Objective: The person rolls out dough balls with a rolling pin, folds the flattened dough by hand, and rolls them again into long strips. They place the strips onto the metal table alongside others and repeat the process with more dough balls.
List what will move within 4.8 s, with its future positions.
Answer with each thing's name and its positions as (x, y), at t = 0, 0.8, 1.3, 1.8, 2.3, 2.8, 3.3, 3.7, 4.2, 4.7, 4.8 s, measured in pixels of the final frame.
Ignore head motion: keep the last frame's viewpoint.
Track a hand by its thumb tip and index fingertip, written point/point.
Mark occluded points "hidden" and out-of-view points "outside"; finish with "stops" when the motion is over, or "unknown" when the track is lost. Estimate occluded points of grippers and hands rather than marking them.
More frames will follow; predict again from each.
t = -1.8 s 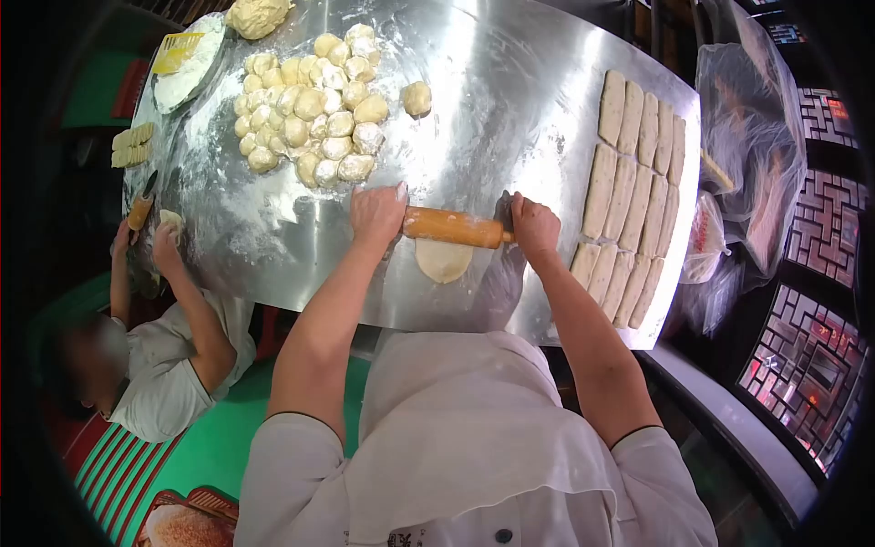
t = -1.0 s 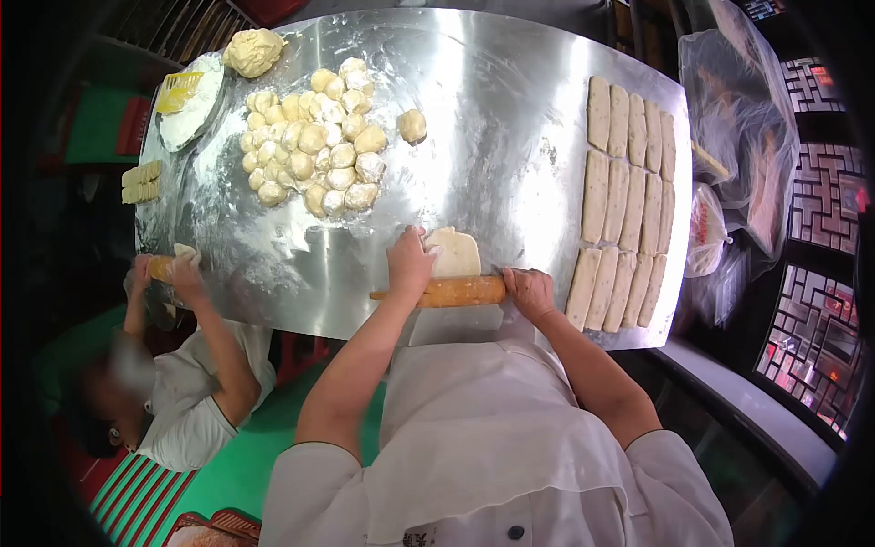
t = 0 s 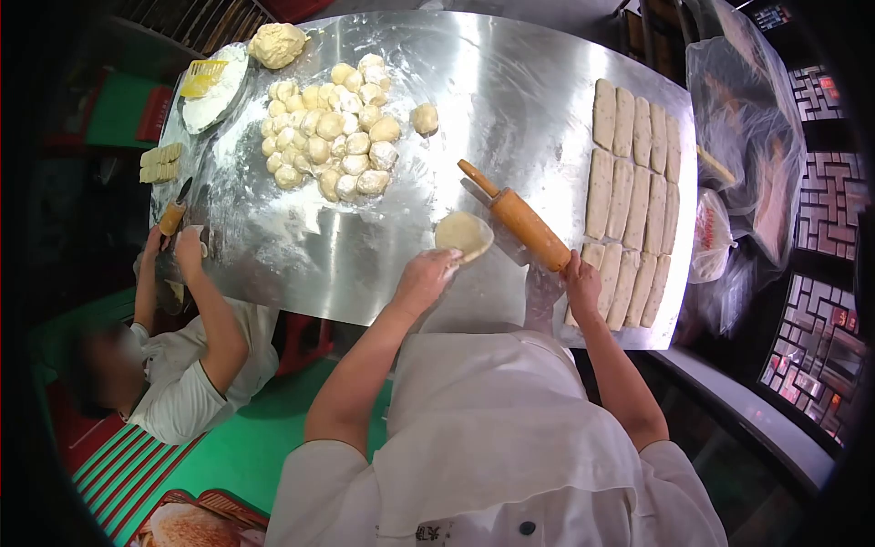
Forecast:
wooden rolling pin: (529, 228) (487, 227) (492, 281) (505, 245) (550, 207) (481, 267) (487, 218) (482, 275) (497, 197) (488, 293) (488, 271)
speckled piece of dough: (463, 237) (484, 243) (456, 246) (279, 203) (441, 150) (484, 224) stops
left hand: (453, 268)/(455, 254) (439, 194)/(431, 203) (435, 241)/(422, 241) (284, 212)/(277, 217) (447, 182)/(437, 166) (437, 245)/(429, 248) (441, 183)/(433, 192) (433, 258)/(426, 267) (455, 157)/(443, 171) (443, 283)/(437, 290) (442, 249)/(434, 259)
right hand: (575, 252)/(564, 276) (533, 192)/(538, 208) (537, 260)/(551, 277) (550, 260)/(546, 282) (591, 239)/(576, 262) (528, 265)/(534, 280) (538, 195)/(542, 211) (530, 263)/(536, 277) (548, 171)/(551, 189) (534, 280)/(539, 291) (536, 257)/(540, 273)

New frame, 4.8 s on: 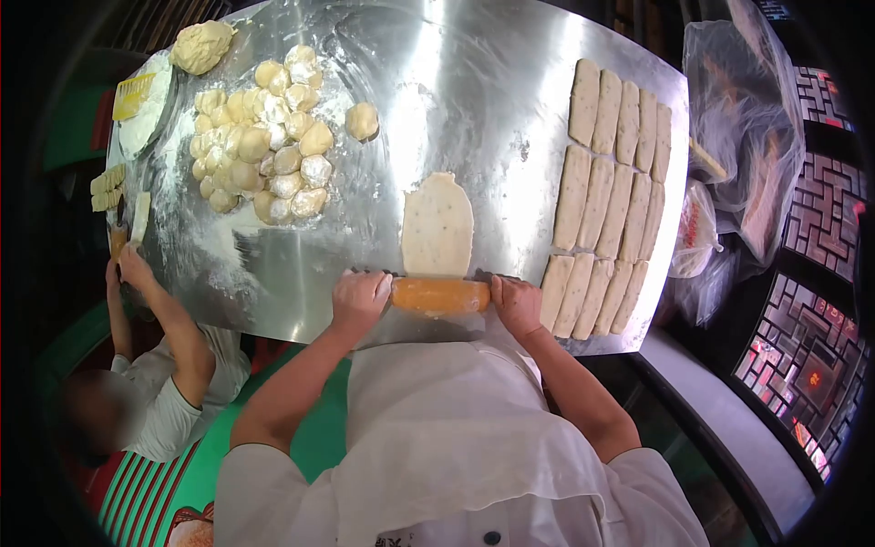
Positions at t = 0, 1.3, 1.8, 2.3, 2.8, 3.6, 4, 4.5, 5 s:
wooden rolling pin: (440, 295) (521, 231) (517, 229) stops
speckled piece of dough: (437, 238) (434, 240) (443, 266) (436, 266) (444, 261) (447, 258) (448, 274) (439, 274) (446, 330)
left hand: (388, 277)/(381, 285) (437, 175)/(438, 166) (435, 268)/(435, 265) (432, 311)/(433, 305) (440, 271)/(438, 268) (449, 260)/(463, 234) (440, 291)/(447, 282) (465, 281)/(466, 253) (444, 344)/(449, 320)
right hand: (494, 276)/(499, 291) (525, 274)/(507, 290) stops

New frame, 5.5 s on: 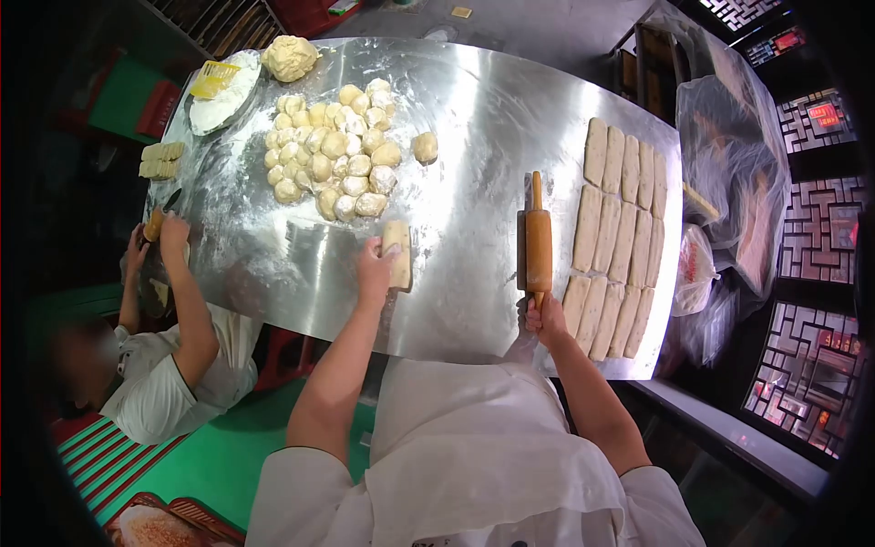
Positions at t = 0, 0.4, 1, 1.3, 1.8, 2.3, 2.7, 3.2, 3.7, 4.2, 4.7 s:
wooden rolling pin: (537, 250) (502, 264) (432, 280) (437, 312) (429, 259) (428, 290) (430, 279) (478, 250) (490, 232) stops
speckled piece of dough: (396, 254) (429, 291) (420, 282) (420, 282) (420, 282) (420, 282) (420, 282) (422, 283) (433, 294) (455, 282) (558, 177)
left hand: (398, 248)/(387, 241) (433, 282)/(413, 263) (381, 262)/(374, 275) (389, 304)/(384, 309) (375, 238)/(370, 253) (379, 277)/(372, 287) (376, 265)/(372, 276) (400, 238)/(394, 232) (429, 275)/(421, 262) (429, 277)/(428, 267) (551, 145)/(546, 141)
right hand: (544, 288)/(532, 305) (537, 290)/(534, 306) (475, 244)/(484, 254) (478, 279)/(486, 290) (468, 214)/(480, 231) (472, 262)/(480, 274) (471, 245)/(481, 259) (524, 276)/(521, 290) (462, 299)/(462, 278) (495, 306)/(499, 300) (575, 197)/(566, 198)

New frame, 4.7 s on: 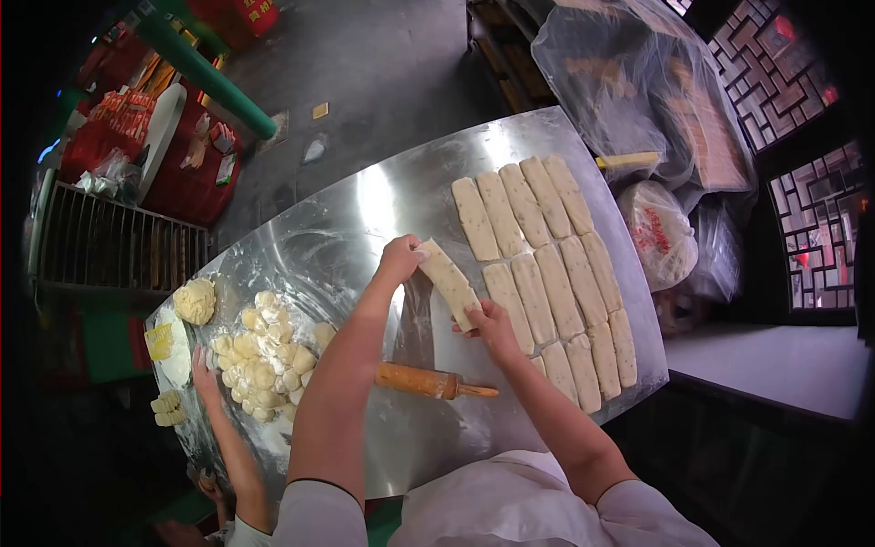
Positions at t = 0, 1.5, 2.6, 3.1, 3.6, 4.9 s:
wooden rolling pin: (414, 382) (414, 382) (435, 375) stops
speckled piece of dough: (448, 284) (450, 231) stops
pale piece of dough: (292, 414) (292, 414) (292, 414) (292, 415) (311, 434) (326, 432)
left hand: (424, 254)/(420, 251) (441, 269)/(431, 250) (295, 452)/(274, 453) (301, 426)/(283, 414) (317, 436)/(300, 432) (339, 435)/(317, 426)
right hand: (467, 306)/(462, 309) (466, 297)/(458, 301) (473, 410)/(488, 414) stops

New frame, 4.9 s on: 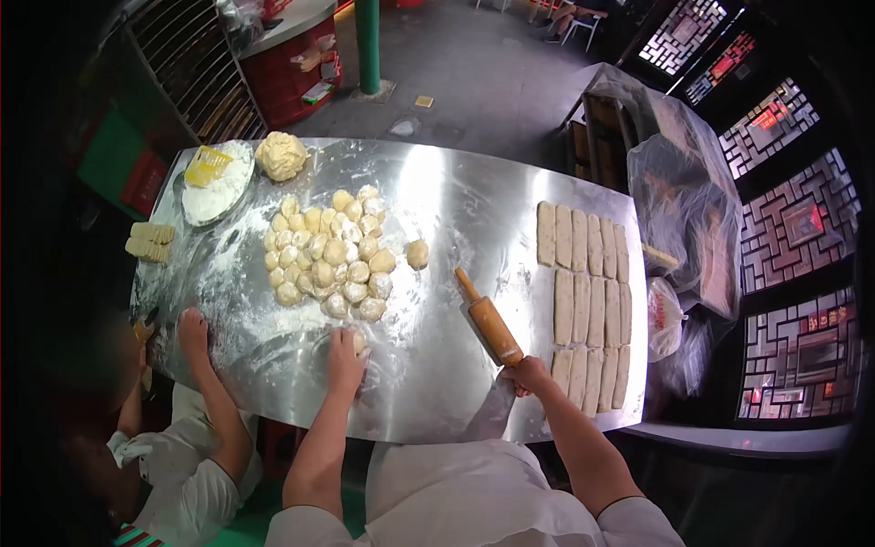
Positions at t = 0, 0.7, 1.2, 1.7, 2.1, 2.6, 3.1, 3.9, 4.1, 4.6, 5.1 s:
wooden rolling pin: (495, 331) (494, 334) (487, 357) (440, 383) (426, 385) (430, 391) (469, 367) (473, 361) (480, 356) (451, 377) (447, 367)
pale piece of dough: (354, 342) (389, 373) (398, 373) (407, 373) (414, 373) (417, 370) (318, 341) (329, 347) (426, 374) (438, 378) (438, 378)
left hand: (369, 350)/(353, 330) (394, 375)/(384, 358) (448, 381)/(437, 352) (386, 371)/(372, 344) (382, 373)/(375, 381) (399, 364)/(390, 358) (313, 342)/(306, 341) (349, 362)/(340, 359) (442, 397)/(439, 388) (406, 354)/(401, 362) (401, 346)/(395, 355)
right hand: (504, 373)/(515, 382) (507, 375)/(516, 382) (509, 391)/(518, 395) (475, 396)/(486, 379) (465, 358)/(472, 368) (469, 374)/(476, 382) (507, 370)/(510, 379) (508, 381)/(511, 370) (514, 373)/(519, 372) (490, 354)/(497, 365) (483, 336)/(490, 347)

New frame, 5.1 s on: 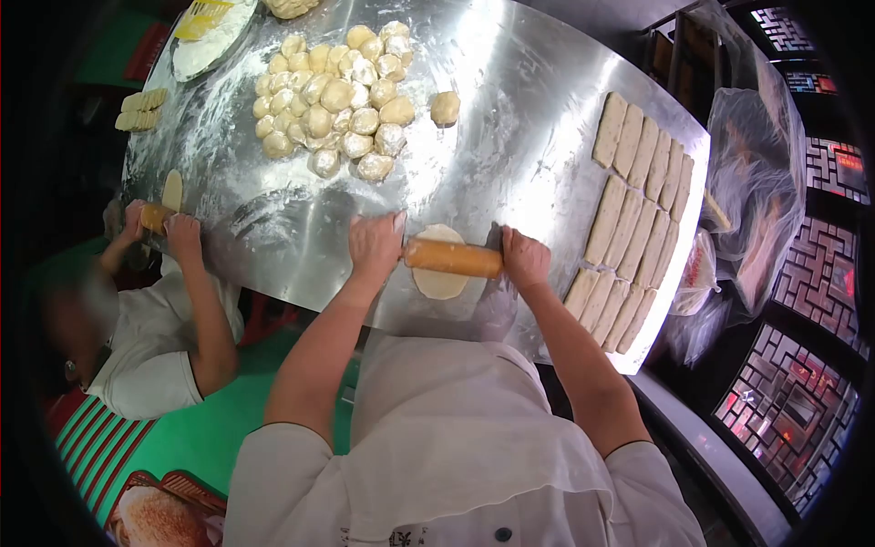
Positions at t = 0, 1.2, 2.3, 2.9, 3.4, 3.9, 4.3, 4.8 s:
wooden rolling pin: (453, 257) (489, 262) (446, 289) (455, 297) (467, 300) (516, 251) (480, 292) (506, 206)
pale piece of dough: (440, 263) (235, 240) (449, 254) (449, 254) (338, 215) (409, 212) (477, 248) (477, 248)
left hand: (402, 220)/(393, 228) (243, 253)/(233, 251) (401, 260)/(397, 263) (414, 258)/(407, 256) (306, 219)/(296, 225) (423, 262)/(419, 253) (435, 272)/(435, 266) (476, 149)/(459, 163)
right hand: (505, 227)/(509, 242) (531, 274)/(533, 282) (499, 284)/(507, 299) (504, 284)/(508, 294) (514, 295)/(522, 311) (554, 281)/(544, 298) (527, 298)/(527, 313) (569, 188)/(567, 209)

